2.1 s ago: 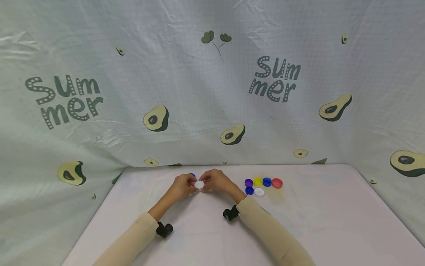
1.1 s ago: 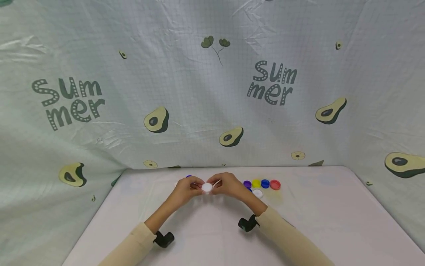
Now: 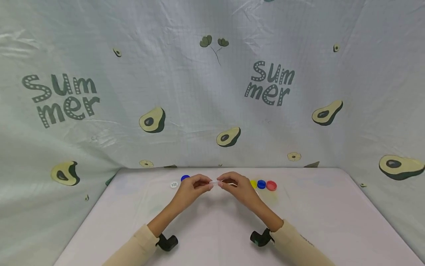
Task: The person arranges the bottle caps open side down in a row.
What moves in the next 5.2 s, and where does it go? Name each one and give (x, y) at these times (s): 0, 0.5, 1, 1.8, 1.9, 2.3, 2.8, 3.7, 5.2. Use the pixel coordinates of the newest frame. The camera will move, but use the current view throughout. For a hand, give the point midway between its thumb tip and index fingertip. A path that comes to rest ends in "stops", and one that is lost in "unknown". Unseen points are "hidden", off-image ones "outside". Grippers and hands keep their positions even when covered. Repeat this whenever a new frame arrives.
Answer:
plain white bottle cap: (215, 183) (221, 181) (225, 184) (240, 187) (243, 188) (252, 191) (259, 191) (266, 190) (265, 194)
left hand: (210, 185) (212, 181) (218, 185) (234, 188) (237, 189) (246, 192) (253, 192) (260, 190) (258, 194)
right hand: (216, 182) (221, 179) (224, 183) (239, 188) (241, 189) (251, 193) (258, 193) (265, 190) (266, 194)

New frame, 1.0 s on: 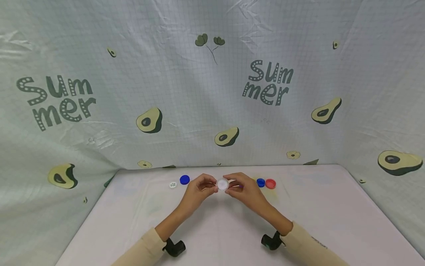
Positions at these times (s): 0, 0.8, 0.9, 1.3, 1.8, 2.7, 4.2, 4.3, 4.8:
plain white bottle cap: (222, 185) (237, 188) (240, 189) (249, 192) (256, 193) (263, 191) (263, 195) stops
left hand: (215, 186) (231, 189) (234, 190) (244, 193) (251, 193) (258, 191) (256, 194) (253, 193) (202, 182)
right hand: (222, 184) (236, 189) (239, 190) (248, 194) (256, 194) (263, 191) (264, 195) (265, 194) (246, 194)

